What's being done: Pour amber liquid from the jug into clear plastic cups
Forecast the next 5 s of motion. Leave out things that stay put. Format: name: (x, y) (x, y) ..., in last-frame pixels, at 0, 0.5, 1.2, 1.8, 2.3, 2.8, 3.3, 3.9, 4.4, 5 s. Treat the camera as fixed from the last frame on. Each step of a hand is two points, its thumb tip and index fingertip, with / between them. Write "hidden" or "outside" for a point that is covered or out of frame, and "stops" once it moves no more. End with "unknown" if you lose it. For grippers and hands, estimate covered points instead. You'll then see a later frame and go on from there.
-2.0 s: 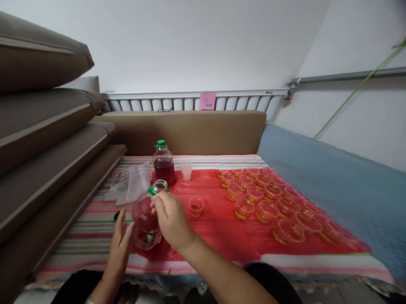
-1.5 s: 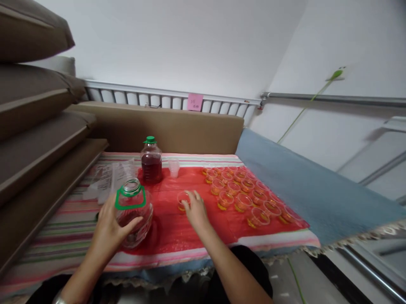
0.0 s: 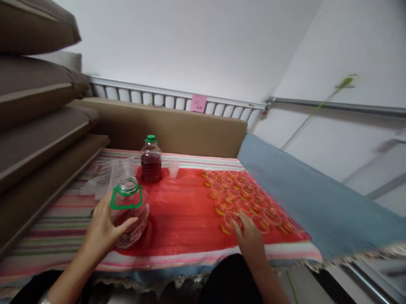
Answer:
clear plastic cup: hidden hidden (171, 171) (170, 202) (167, 202) stops
clear plastic cup: hidden hidden (176, 161) (179, 195) (186, 201) stops
clear plastic cup: (173, 169) (173, 169) (173, 169) (173, 169) (173, 169) (173, 169) (169, 175) (173, 188) (172, 216) (181, 215)
clear plastic cup: hidden hidden hidden hidden hidden hidden hidden (179, 182) (177, 207) (173, 182)
clear plastic cup: hidden hidden hidden hidden hidden hidden hidden (183, 179) (180, 202) (177, 176)
left hand: (134, 213)/(121, 191) (132, 215)/(117, 191) (133, 215)/(117, 189) (133, 213)/(117, 188) (133, 213)/(117, 188) (133, 214)/(117, 188) (132, 213)/(116, 188) (133, 223)/(107, 198) (178, 233)/(164, 206) (185, 226)/(177, 208)
right hand: (231, 218)/(229, 213) (173, 170)/(168, 165) (175, 162)/(177, 164) (174, 199)/(174, 203) (185, 195)/(187, 191) (173, 174)/(172, 174) (173, 173)/(173, 174) (181, 188)/(182, 189) (178, 219)/(179, 223) (176, 184)/(176, 184)

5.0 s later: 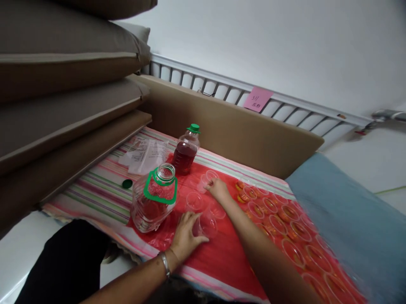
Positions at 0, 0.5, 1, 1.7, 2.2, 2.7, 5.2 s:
clear jug with green handle: (153, 200) (153, 200) (153, 200) (135, 207) (152, 206) (150, 218) (145, 213)
clear plastic cup: (211, 178) (224, 183) (226, 197) hidden hidden (227, 196) (227, 196)
left hand: (207, 239)/(203, 215) (202, 239)/(200, 214) (165, 288)/(171, 252) (101, 229)/(111, 226) (118, 214)/(139, 213) (117, 218)/(123, 209) (122, 211)/(108, 201)
right hand: (207, 186)/(208, 186) (225, 182)/(223, 183) (228, 193)/(227, 191) (155, 167)/(154, 181) (175, 159)/(166, 180) (190, 236)/(185, 254) (198, 236)/(187, 243)

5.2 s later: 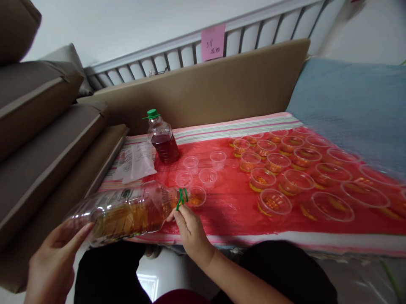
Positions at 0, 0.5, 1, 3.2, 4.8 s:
clear jug with green handle: (124, 213) (135, 209) (127, 195) (134, 188) (114, 201)
clear plastic cup: (196, 198) (196, 198) hidden (210, 140) (212, 142)
left hand: (95, 221)/(85, 218) (108, 217)/(105, 213) unknown
right hand: (175, 210)/(170, 220) (171, 204)/(166, 214) (117, 179)/(117, 195) (209, 138)/(210, 135) (129, 188)/(124, 183)

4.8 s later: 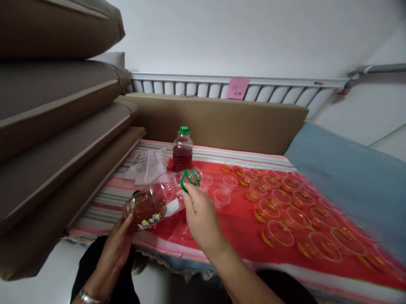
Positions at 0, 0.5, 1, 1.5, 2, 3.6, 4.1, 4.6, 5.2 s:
clear jug with green handle: (160, 199) (153, 201) (151, 201) (150, 201) (151, 199) (149, 198) (157, 199) (168, 202) (172, 200)
right hand: (185, 191)/(176, 186) (191, 196)/(184, 198) (192, 197)/(185, 202) (193, 197)/(186, 202) (194, 197)/(187, 201) (195, 195)/(188, 200) (194, 187)/(189, 193) (183, 166)/(179, 177) (203, 194)/(200, 189)

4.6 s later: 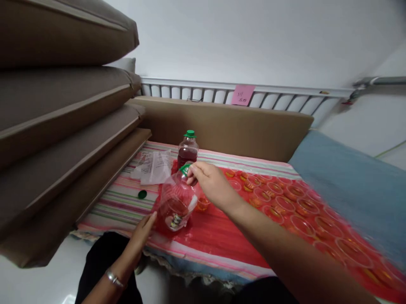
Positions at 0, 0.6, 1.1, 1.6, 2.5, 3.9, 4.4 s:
clear plastic cup: (202, 203) (202, 203) (205, 203) (245, 170) (236, 178) stops
clear plastic cup: (233, 188) (233, 188) (233, 188) (233, 188) (233, 187) (242, 207) (234, 224)
left hand: (155, 209)/(156, 210) (183, 200)/(172, 176) (183, 199)/(171, 177) (183, 201)/(174, 179) (183, 201)/(174, 179) (183, 199)/(173, 177) (165, 198)/(159, 183)
right hand: (192, 168)/(188, 178) (207, 197)/(204, 191) (212, 204)/(207, 206) (250, 170)/(248, 172) (238, 177)/(238, 181) (252, 202)/(251, 203) (243, 216)/(244, 219)

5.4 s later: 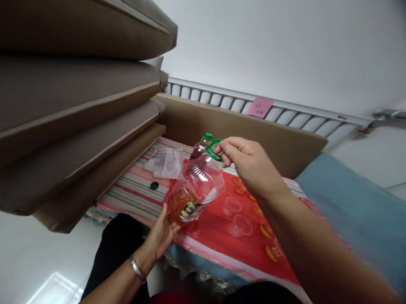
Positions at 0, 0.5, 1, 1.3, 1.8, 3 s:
clear jug with green handle: (197, 186) (196, 200) (190, 203) (190, 201) (193, 199) (194, 198)
left hand: (168, 204)/(181, 207) (174, 201)/(175, 198) (174, 198)/(169, 195) (178, 196)/(171, 191) (183, 193)/(176, 185) (186, 192)/(178, 185)
right hand: (221, 141)/(217, 155) (240, 204)/(232, 198) (242, 222)/(234, 212) (244, 224)/(236, 217) (247, 225)/(241, 220) (249, 224)/(241, 220)

